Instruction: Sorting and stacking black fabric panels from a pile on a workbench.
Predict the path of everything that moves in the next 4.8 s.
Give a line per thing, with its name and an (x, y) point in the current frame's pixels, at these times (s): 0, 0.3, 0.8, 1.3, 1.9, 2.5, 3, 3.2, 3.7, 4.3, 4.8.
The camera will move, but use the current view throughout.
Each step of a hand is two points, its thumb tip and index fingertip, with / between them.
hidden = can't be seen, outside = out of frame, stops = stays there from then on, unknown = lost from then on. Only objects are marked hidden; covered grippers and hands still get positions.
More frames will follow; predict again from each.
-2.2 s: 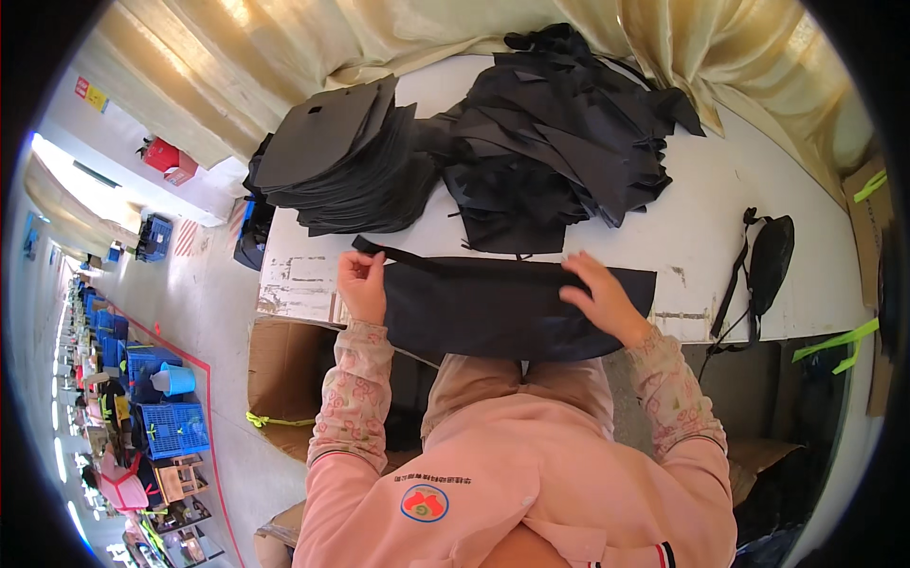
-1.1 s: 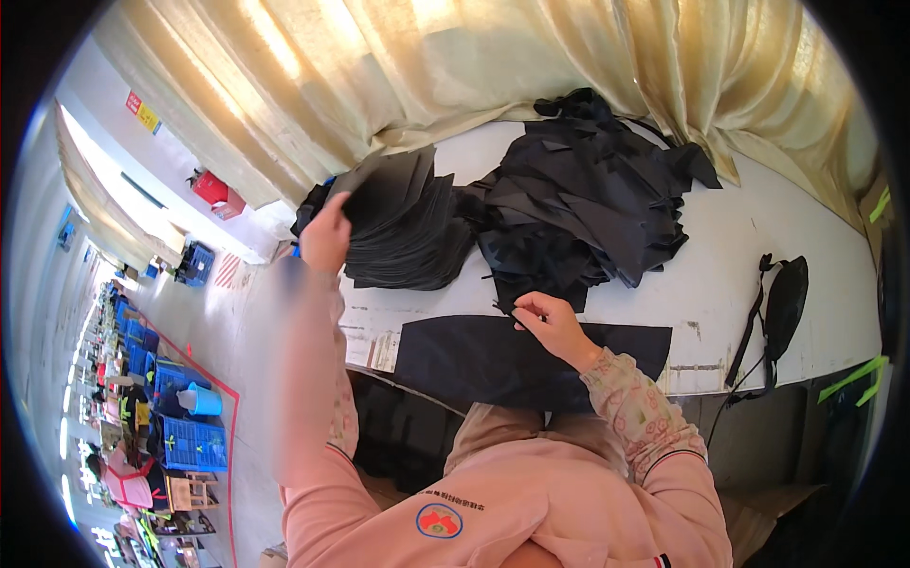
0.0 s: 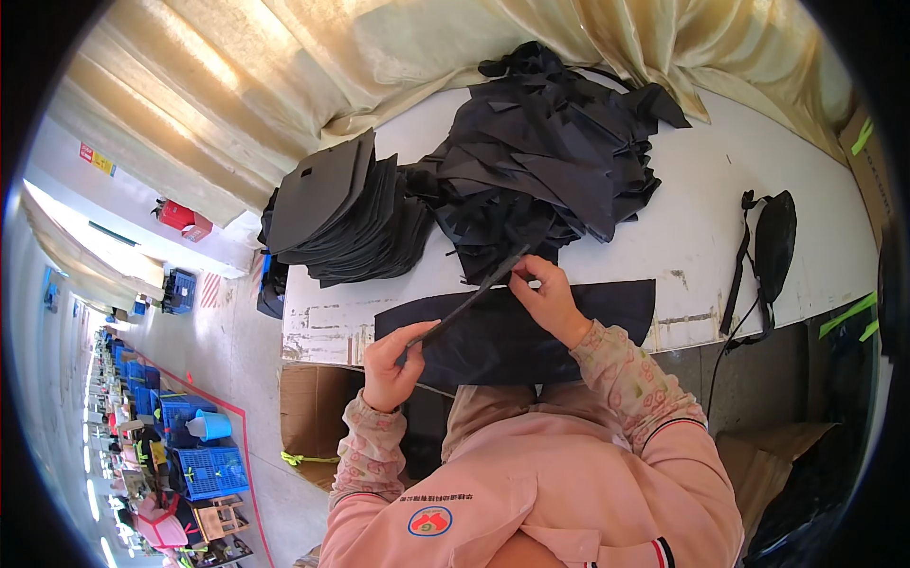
black fabric panel with strap: (512, 338) (510, 343) (522, 353) (590, 315) (446, 333) (488, 328) stops
stiff black slotted panel: (466, 304) (488, 301) (466, 292) (498, 319) (529, 313) (584, 332) (576, 342) (572, 345) (573, 344) (574, 347) (587, 347)
left hand: (415, 349)/(430, 325) (438, 354)/(452, 330) (422, 337)/(422, 316) (487, 324)/(478, 286) (445, 281)/(442, 276) (429, 289)/(422, 269) (559, 320)/(572, 306) (564, 322)/(581, 305) (557, 321)/(578, 300) (560, 324)/(585, 301) (577, 344)/(592, 297)
right hand: (513, 282)/(510, 273) (519, 281)/(526, 277) (528, 281)/(532, 276) (504, 302)/(498, 291) (568, 301)/(562, 277) (614, 302)/(613, 280) (602, 319)/(603, 283) (587, 329)/(586, 281) (589, 329)/(588, 274) (590, 330)/(589, 279) (596, 313)/(604, 272)

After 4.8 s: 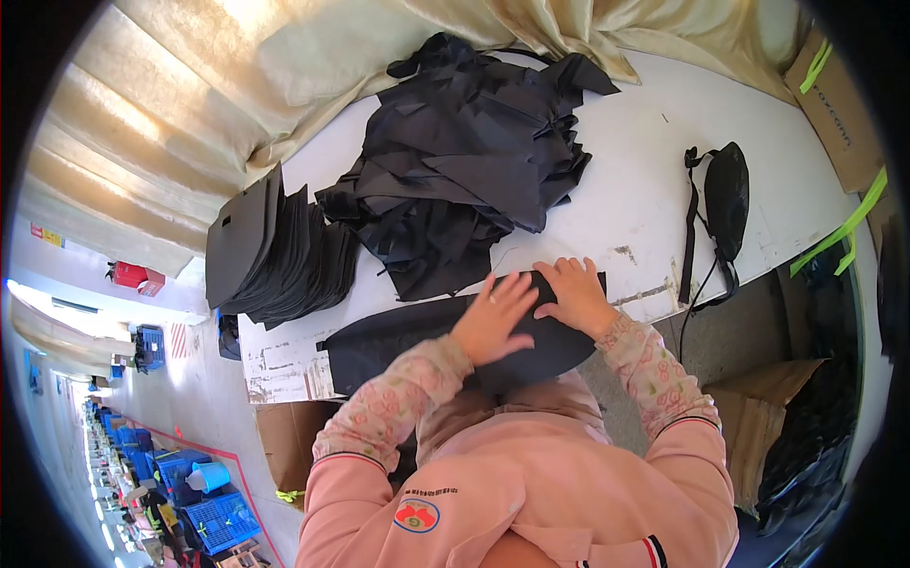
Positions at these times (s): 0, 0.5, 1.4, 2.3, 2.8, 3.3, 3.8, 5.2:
black fabric panel with strap: hidden (473, 189) (399, 262) (372, 232) (384, 349) (405, 413) (468, 342) (406, 376)
left hand: (528, 341)/(534, 292) (525, 349)/(522, 303) (336, 263)/(374, 223) (329, 258)/(290, 241) (297, 325)/(293, 310) (294, 409)/(290, 400) (369, 332)/(360, 325) (352, 299)/(341, 306)
right hand: (543, 305)/(544, 262) (502, 219)/(508, 216) (492, 257)/(475, 241) unknown

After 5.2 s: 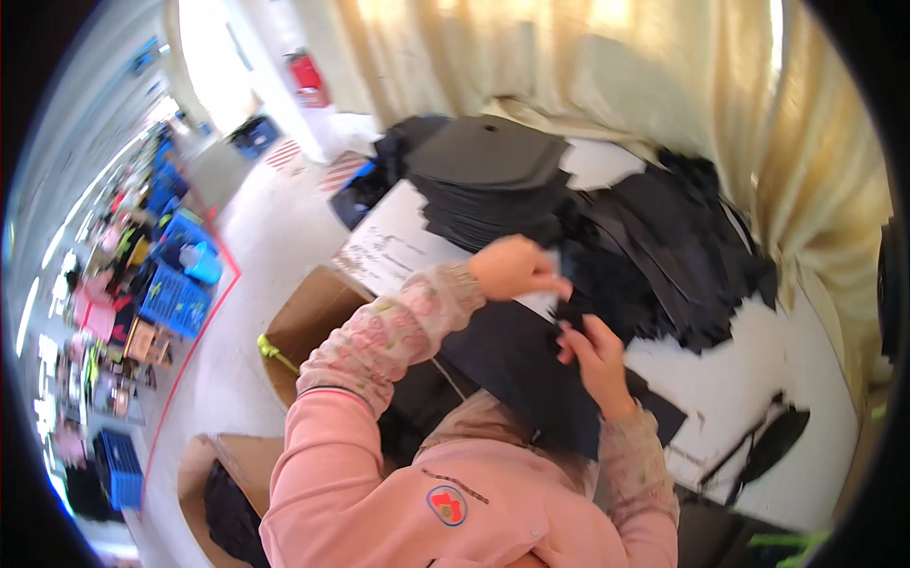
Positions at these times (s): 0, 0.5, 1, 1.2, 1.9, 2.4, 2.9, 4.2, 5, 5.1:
black fabric panel with strap: (537, 372) (528, 368) (526, 367) (525, 371) (559, 374) (565, 415) (472, 323) (542, 366) stops
stiff black slotted panel: (481, 149) (496, 152) (494, 148) (488, 146) (545, 272) (585, 352) (560, 380) (617, 413) stops
left hand: (565, 288)/(540, 281) (488, 196)/(482, 164) (478, 179)/(483, 157) (469, 177)/(478, 155) (488, 325)/(498, 316) (508, 378)/(545, 353) (571, 356)/(580, 331) (534, 322)/(536, 300) (607, 395)/(624, 394) (606, 395)/(623, 395)
right hand: (572, 334)/(568, 326) (590, 348)/(579, 347) (584, 350)/(578, 351) (574, 350)/(572, 352) (597, 307)/(603, 307) (610, 325)/(612, 311) (588, 340)/(589, 321) (639, 405)/(646, 375) (633, 414)/(648, 372) (632, 414)/(647, 372)

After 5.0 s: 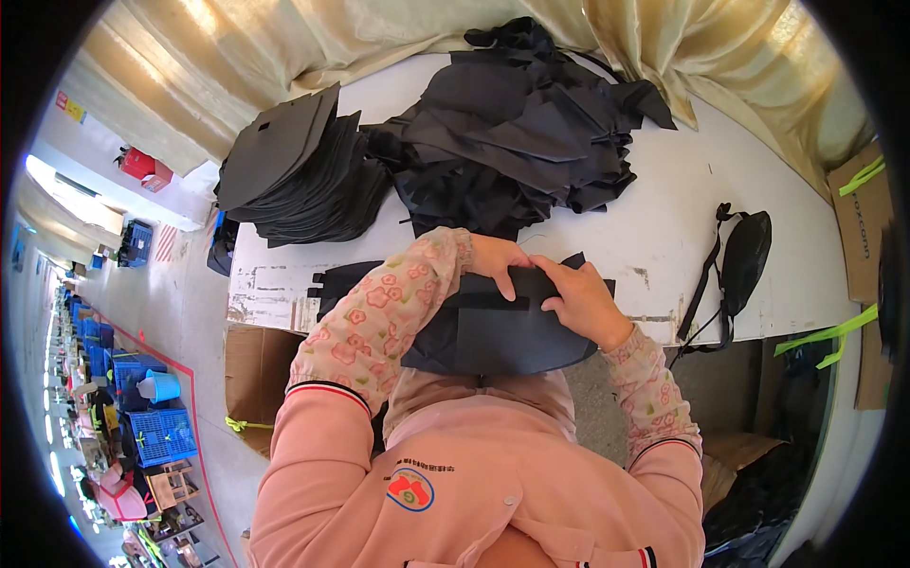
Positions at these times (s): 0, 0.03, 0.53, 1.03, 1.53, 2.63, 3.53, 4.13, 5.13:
stiff black slotted panel: (520, 324) (521, 324) (534, 327) (541, 326) (533, 320) stops
black fabric panel with strap: hidden hidden hidden hidden (528, 148) (500, 159) (452, 144) (380, 193) (459, 322)
left hand: (511, 303)/(532, 290) (511, 304)/(532, 292) (530, 315)/(544, 276) (521, 354)/(533, 300) (523, 348)/(538, 301) (481, 236)/(472, 200) (438, 163)/(400, 140) (292, 201)/(288, 177) (334, 308)/(332, 285)
right hand: (549, 308)/(537, 260) (549, 309)/(536, 261) (564, 294)/(565, 259) (570, 288)/(566, 261) (562, 164)/(561, 152) (531, 105)/(519, 91) (475, 155)/(470, 104) (533, 212)/(510, 201) (580, 291)/(582, 277)

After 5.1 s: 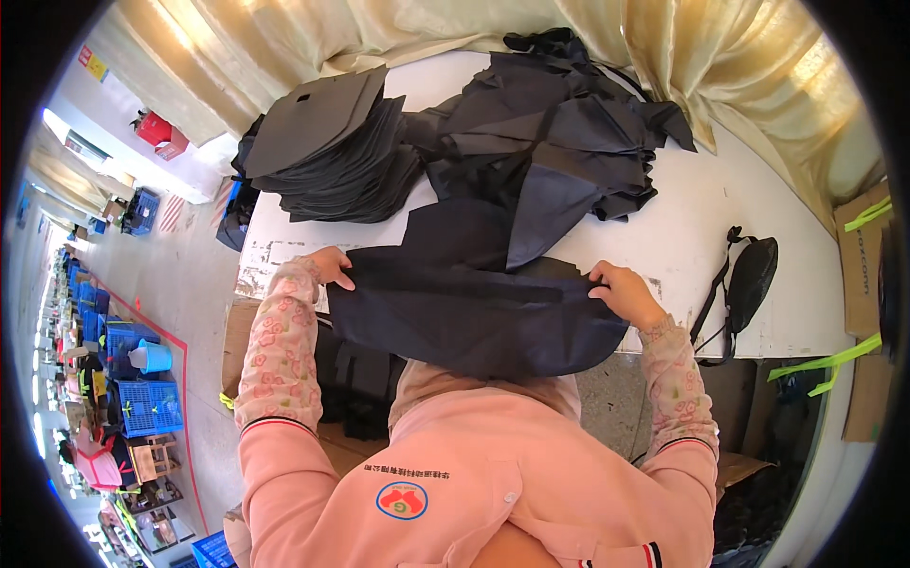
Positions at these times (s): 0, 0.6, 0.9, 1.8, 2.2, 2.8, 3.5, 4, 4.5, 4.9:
black fabric panel with strap: (476, 315) (474, 316) (482, 312) (481, 305) (454, 304) (398, 322) (393, 333) (391, 319) (416, 370) (305, 345)
stiff black slotted panel: (310, 121) (310, 121) (310, 121) (310, 121) (310, 121) (310, 121) (321, 115) (278, 107) (460, 263) (476, 285)
black fabric panel with strap: (547, 206) (508, 227) (517, 158) (541, 167) stops
left hand: (350, 291)/(348, 269) (370, 278)/(355, 276) (375, 261)/(359, 267) (379, 260)/(358, 261) (356, 245)/(349, 245) (327, 144)/(300, 119) (324, 155)/(322, 135) (261, 192)/(260, 172) (405, 334)/(419, 300) (468, 268)/(462, 244)
right hand: (596, 296)/(598, 282) (538, 198)/(528, 193) (606, 102)/(616, 85) (549, 307)/(550, 264) (534, 333)/(532, 285) (461, 250)/(450, 243) (478, 235)/(469, 251) (468, 230)/(470, 232) (471, 235)/(466, 224) (502, 236)/(495, 221)

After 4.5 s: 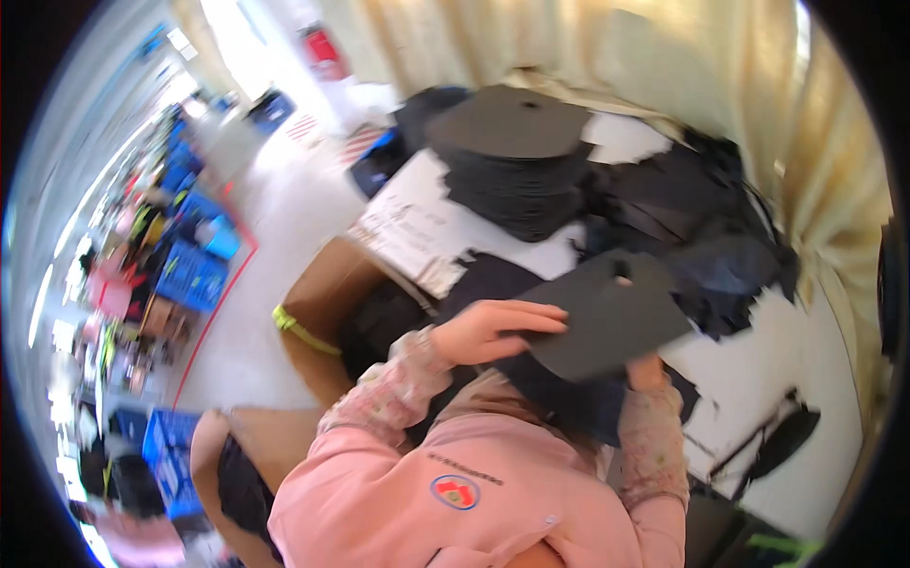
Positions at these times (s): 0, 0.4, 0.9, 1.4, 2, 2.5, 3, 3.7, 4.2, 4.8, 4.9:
black fabric panel with strap: (547, 386) (450, 315) (676, 398) (564, 353) (590, 371) stops
stiff black slotted panel: (600, 315) (601, 339) (587, 332) (630, 397) (620, 398) (615, 404) (620, 396) (620, 396) (620, 396) hidden hidden
black fabric panel with strap: (711, 267) (711, 267) (711, 267) (711, 267) (711, 267) (711, 267) (711, 267) (663, 252) (587, 264) (599, 373) (591, 385)
left hand: (530, 351)/(557, 329) (610, 324)/(613, 302) (581, 281)/(586, 273) (434, 236)/(432, 235) (625, 383)/(643, 377) (620, 384)/(639, 381) (652, 285)/(660, 265) (615, 195)/(629, 196) (638, 291)/(649, 267) (618, 331)/(630, 312) (622, 328)/(636, 314)
right hand: (614, 296)/(615, 285) (637, 310)/(636, 294) (631, 335)/(624, 296) (664, 380)/(663, 358) (651, 397)/(665, 360) (653, 393)/(666, 365) (671, 369)/(690, 347) (694, 291)/(714, 276) (673, 324)/(673, 291) (634, 338)/(638, 325) (636, 346)/(640, 331)

